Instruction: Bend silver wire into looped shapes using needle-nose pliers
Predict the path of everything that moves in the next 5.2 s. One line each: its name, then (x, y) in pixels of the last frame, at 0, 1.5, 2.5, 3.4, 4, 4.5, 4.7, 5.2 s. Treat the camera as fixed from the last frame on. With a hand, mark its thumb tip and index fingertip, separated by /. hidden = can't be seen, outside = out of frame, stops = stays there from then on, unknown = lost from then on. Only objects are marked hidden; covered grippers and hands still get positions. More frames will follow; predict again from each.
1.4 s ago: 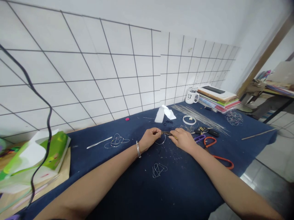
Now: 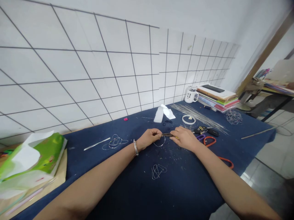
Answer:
left hand: (162, 135)/(162, 137) (162, 135)/(162, 136) (158, 129)/(159, 132) (159, 131)/(159, 134) (160, 132)/(160, 135) (159, 132)/(159, 134) (160, 132)/(160, 134) (161, 133)/(161, 135)

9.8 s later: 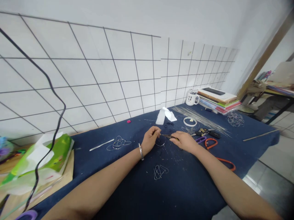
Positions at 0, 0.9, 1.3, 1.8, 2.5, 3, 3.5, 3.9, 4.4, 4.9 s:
silver wire loop: (160, 140) (160, 139) (160, 139) (163, 136) (165, 135) (166, 135) (165, 138) (165, 140) stops
yellow and black needle-nose pliers: (171, 137) (171, 137) (171, 136) (173, 134) stops

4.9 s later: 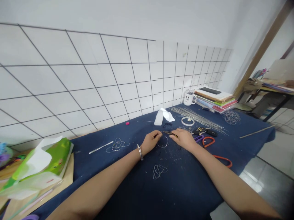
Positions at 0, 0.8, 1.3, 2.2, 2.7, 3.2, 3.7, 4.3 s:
silver wire loop: (163, 141) (161, 137) (162, 137) (162, 138) (161, 136) (164, 140) (164, 144) (155, 137)
left hand: (160, 135)/(162, 136) (158, 132)/(158, 135) (160, 132)/(160, 135) (160, 133)/(160, 136) (157, 131)/(158, 134) (161, 133)/(162, 136) (164, 137)/(164, 139) (155, 130)/(155, 133)
right hand: (171, 136)/(172, 135) (172, 136)/(172, 136) (171, 136)/(171, 135) (171, 136)/(173, 136) (170, 135)/(173, 136) (168, 137)/(169, 137) (167, 140)/(168, 140) (170, 141)/(172, 141)

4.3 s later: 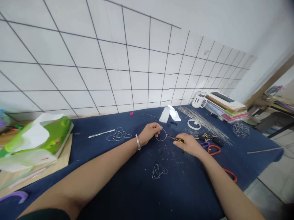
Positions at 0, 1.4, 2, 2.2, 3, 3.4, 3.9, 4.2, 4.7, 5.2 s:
silver wire loop: (161, 135) (161, 135) (162, 138) (163, 140) (168, 147) (168, 147) stops
yellow and black needle-nose pliers: (177, 139) hidden hidden (182, 154) stops
small multi-loop silver wire shape: (159, 172) (165, 159) (164, 156) stops
left hand: (162, 128)/(160, 131) (162, 128)/(161, 131) (164, 130)/(163, 133) (164, 133)/(165, 134) (169, 137)/(169, 141) (170, 137)/(170, 143) (169, 137)/(170, 143) (170, 138)/(171, 143) (170, 141)/(171, 142) (170, 139)/(172, 140)
right hand: (176, 143)/(177, 143) (163, 153)/(159, 154) (166, 154)/(164, 153) (172, 143)/(169, 142) (176, 139)/(172, 135) (175, 140)/(171, 136) (175, 139)/(171, 136) (176, 136)/(173, 136) (175, 137)/(173, 138) (176, 138)/(173, 140)

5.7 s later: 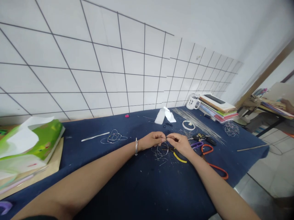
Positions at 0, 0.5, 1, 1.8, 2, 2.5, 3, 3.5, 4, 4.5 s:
silver wire loop: (163, 149) (161, 143) (162, 140) (159, 140) (159, 140) (160, 136) (161, 136) (163, 136) (162, 138) (164, 139)
yellow and black needle-nose pliers: (177, 154) (176, 151) (174, 148) (177, 137) (178, 132) (167, 145) (172, 139) stops
left hand: (165, 140)/(165, 142) (161, 134)/(161, 136) (161, 133)/(161, 135) (160, 132)/(160, 133) (160, 133)/(161, 134) (161, 131)/(161, 133) (162, 132)/(161, 132) (163, 132)/(162, 134) stops
right hand: (170, 139)/(168, 138) (175, 159)/(171, 144) (178, 152)/(176, 146) (178, 139)/(179, 138) (177, 134)/(175, 136) (166, 147)/(166, 145) (172, 141)/(173, 139) stops

